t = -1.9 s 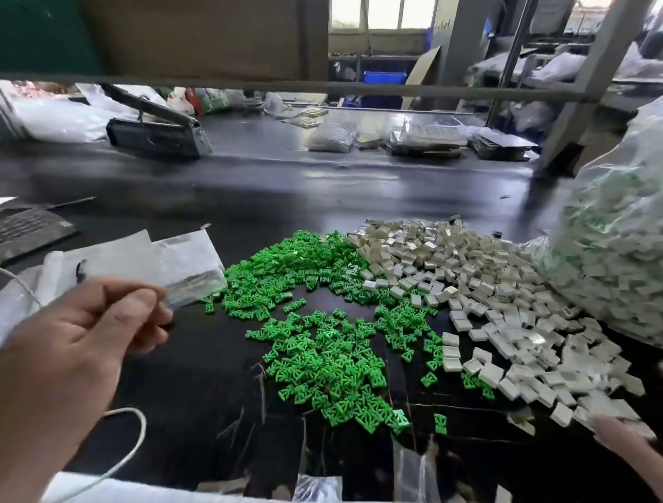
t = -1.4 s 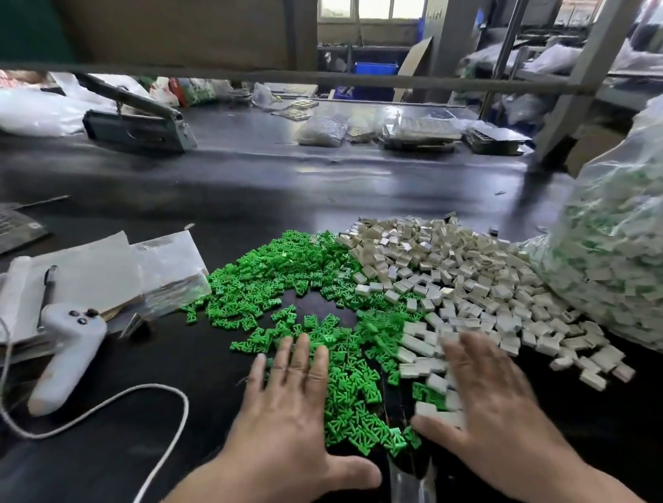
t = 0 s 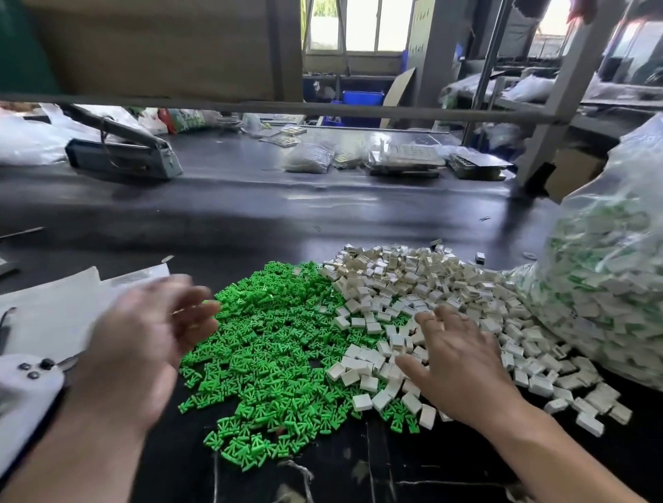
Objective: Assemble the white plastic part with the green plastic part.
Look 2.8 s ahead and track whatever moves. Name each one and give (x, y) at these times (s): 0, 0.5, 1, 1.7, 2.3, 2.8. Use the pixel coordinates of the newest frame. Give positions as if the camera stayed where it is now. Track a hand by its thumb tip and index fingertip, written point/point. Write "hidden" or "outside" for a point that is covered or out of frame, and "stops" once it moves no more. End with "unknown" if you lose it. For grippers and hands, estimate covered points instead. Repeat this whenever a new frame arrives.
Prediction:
white plastic housing: hidden hidden hidden (390, 333) (361, 349) (368, 343)
left hand: (184, 277)/(192, 281) (332, 362)/(323, 347) (334, 369)/(336, 358) (336, 344)/(343, 328) (347, 336)/(346, 334) (352, 343)/(359, 349)
right hand: (393, 346)/(418, 298) (390, 348)/(374, 339) (375, 343)/(360, 324) (392, 323)/(379, 327) (362, 350)/(356, 353) (369, 343)/(365, 357)

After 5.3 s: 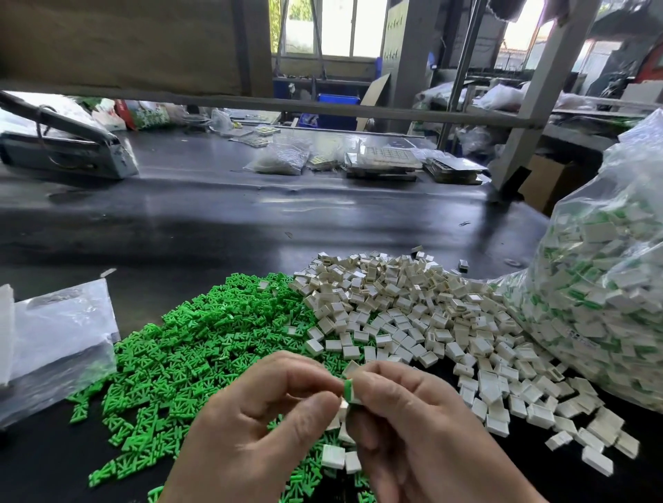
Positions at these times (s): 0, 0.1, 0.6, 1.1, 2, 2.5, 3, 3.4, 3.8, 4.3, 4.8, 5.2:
white plastic housing: hidden hidden (400, 383) hidden hidden (379, 417) (379, 417) hidden hidden hidden hidden hidden
white plastic housing: hidden hidden hidden hidden (370, 380) (345, 390) (345, 392) (339, 387) (335, 390) (336, 394) (322, 407) (335, 398)
green plastic insert: hidden hidden hidden hidden hidden (321, 382) (321, 384) (328, 388) (328, 390) (328, 392) (334, 390) (338, 388)

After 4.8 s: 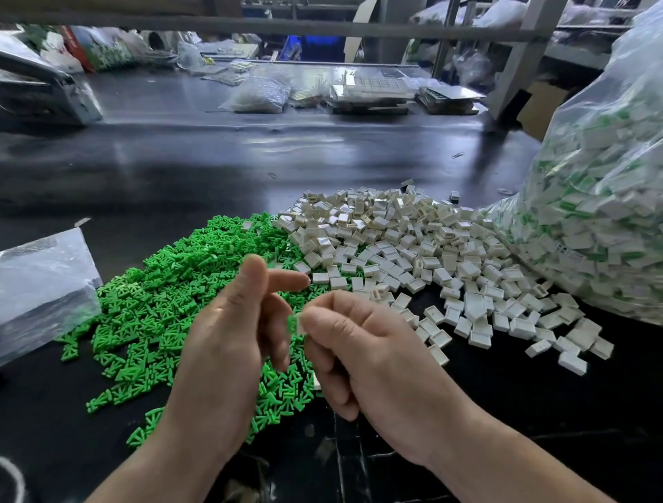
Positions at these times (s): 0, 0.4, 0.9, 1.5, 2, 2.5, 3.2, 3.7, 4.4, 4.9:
white plastic housing: hidden hidden hidden (394, 308) (379, 324) (366, 338) (374, 335) hidden hidden hidden
green plastic insert: hidden hidden hidden (408, 306) (391, 323) (376, 337) (385, 334) hidden hidden hidden
white plastic housing: (301, 324) (315, 314) (331, 303) (395, 292) (376, 311) (359, 327) (364, 324) hidden hidden hidden
green plastic insert: (313, 306) (318, 305) (324, 303) (383, 290) (366, 312) (350, 330) (352, 326) hidden hidden hidden
white plastic housing: hidden hidden hidden (324, 380) (332, 345) (340, 311) (337, 309) (322, 307) (319, 313) hidden
green plastic insert: hidden hidden hidden hidden hidden (305, 314) (314, 311) (313, 302) (314, 310) hidden
left hand: (245, 265)/(309, 284) (241, 269)/(310, 349) (325, 327)/(322, 298) (304, 337)/(292, 313) (303, 344)/(301, 326) (309, 326)/(310, 304) (305, 321)/(308, 317) (301, 305)/(307, 311) (303, 310)/(311, 320) (312, 312)/(318, 328)
right hand: (300, 318)/(307, 350) (256, 371)/(240, 361) (330, 292)/(343, 323) (381, 297)/(367, 278) (305, 360)/(313, 355) (335, 300)/(315, 313) (336, 311)/(318, 300) (322, 313)/(316, 310) (319, 301)/(315, 330) (317, 299)/(308, 327)

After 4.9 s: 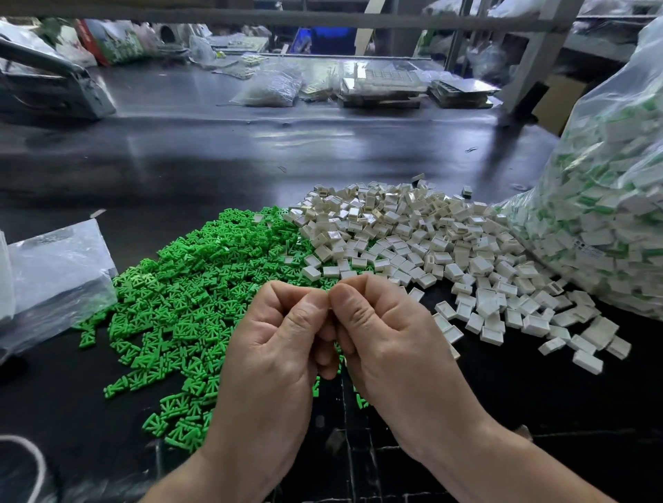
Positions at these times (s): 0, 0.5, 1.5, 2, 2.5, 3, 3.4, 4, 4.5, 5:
white plastic housing: hidden hidden (401, 324) (408, 328) (402, 338) (384, 351) (387, 343) (391, 333) hidden hidden
white plastic housing: hidden hidden (397, 298) (400, 314) hidden hidden hidden hidden hidden hidden
green plastic insert: hidden hidden (383, 288) (388, 315) (392, 321) hidden hidden hidden hidden hidden
white plastic housing: hidden hidden hidden (339, 333) (336, 304) (344, 321) (361, 291) (351, 293) (330, 303) (328, 309)
green plastic insert: hidden hidden hidden hidden hidden hidden hidden (300, 302) (320, 302) (321, 306)
left hand: (324, 303)/(330, 319) (262, 262)/(347, 336) (331, 311)/(330, 286) (335, 340)/(329, 321) (345, 306)/(347, 288) (363, 332)/(350, 296) (316, 336)/(307, 317) (293, 293)/(304, 287) (323, 301)/(316, 296) (320, 296)/(334, 289)
right hand: (330, 291)/(320, 318) (266, 367)/(246, 366) (380, 292)/(377, 282) (361, 296)/(354, 285) (357, 300)/(351, 294) (337, 302)/(338, 327) (359, 287)/(364, 290) (348, 293)/(347, 303) (330, 301)/(337, 322) (332, 307)/(334, 330)

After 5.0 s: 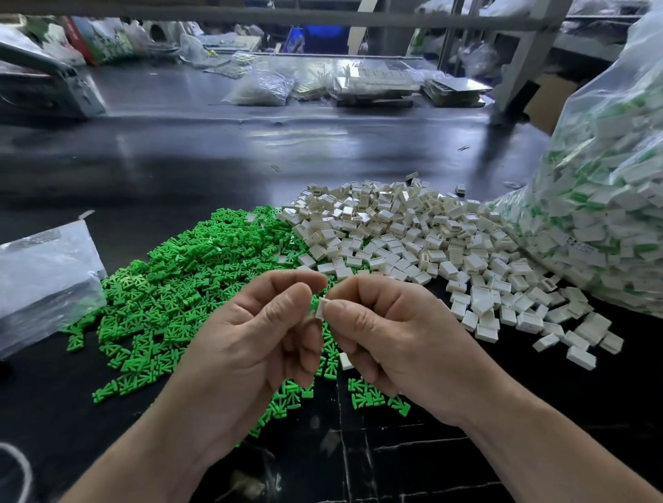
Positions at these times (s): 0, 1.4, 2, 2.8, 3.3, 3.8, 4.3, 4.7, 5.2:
white plastic housing: hidden hidden hidden (425, 321) (409, 337) (393, 354) (387, 362) (391, 365) (408, 328)
white plastic housing: (321, 308) hidden (325, 315) (406, 292) (389, 308) (371, 324) (370, 337) (369, 339) (371, 334)
green plastic insert: (314, 305) hidden (316, 315) (415, 302) (399, 316) (383, 330) (366, 344) (363, 351) (395, 310)
white plastic housing: hidden hidden hidden (351, 359) (347, 332) (348, 313) (346, 321) (334, 309) (357, 288)
left hand: (312, 295)/(327, 288) (269, 263)/(340, 332) (299, 294)/(322, 287) (364, 381)/(354, 341) (353, 333)/(335, 333) (349, 320)/(352, 328) (350, 324)/(353, 295) (341, 325)/(333, 300) (287, 324)/(259, 316)
right hand: (326, 306)/(328, 330) (277, 365)/(265, 385) (317, 309)/(328, 331) (374, 268)/(379, 274) (351, 286)/(360, 299) (343, 285)/(329, 311) (334, 300)/(329, 334) (331, 292)/(329, 335) (359, 290)/(365, 281)

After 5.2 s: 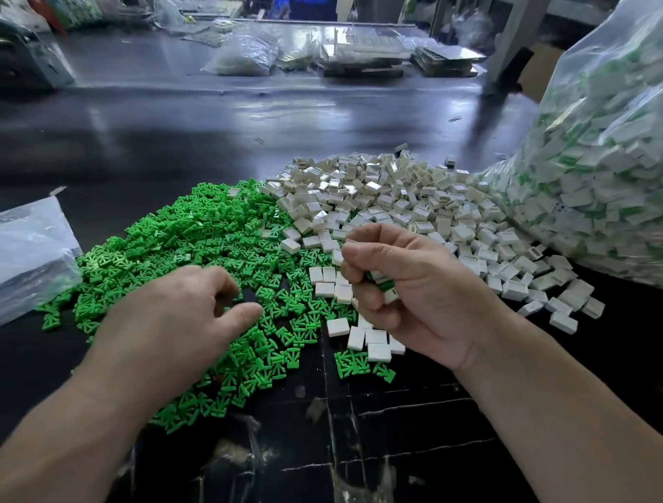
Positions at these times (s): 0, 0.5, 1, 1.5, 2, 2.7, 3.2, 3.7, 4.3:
white plastic housing: (391, 296) (378, 305) (372, 319) hidden hidden hidden hidden hidden (411, 290)
white plastic housing: (353, 303) (356, 298) (358, 294) hidden hidden hidden hidden (353, 296) (397, 260)
green plastic insert: (378, 278) (367, 288) hidden hidden hidden hidden hidden hidden (386, 270)
white plastic housing: (339, 256) (332, 259) (318, 269) (312, 263) (313, 285) (298, 286) (309, 280) (322, 273) (385, 240)
green plastic insert: hidden hidden (289, 278) (295, 270) (303, 287) (288, 286) (299, 279) (312, 270) (377, 233)
left hand: (269, 296)/(242, 290) (279, 291)/(275, 298) (282, 279)/(288, 269) (287, 273)/(292, 272) (295, 291)/(305, 304) (284, 260)/(294, 283) (243, 230)/(308, 298) (301, 280)/(318, 265) (316, 284)/(315, 265)
right hand: (340, 258)/(347, 249) (332, 259)/(320, 262) (319, 265)/(319, 278) (314, 259)/(313, 271) (313, 283)/(318, 306) (300, 280)/(305, 312) (247, 327)/(239, 358) (319, 270)/(329, 289) (373, 232)/(367, 240)

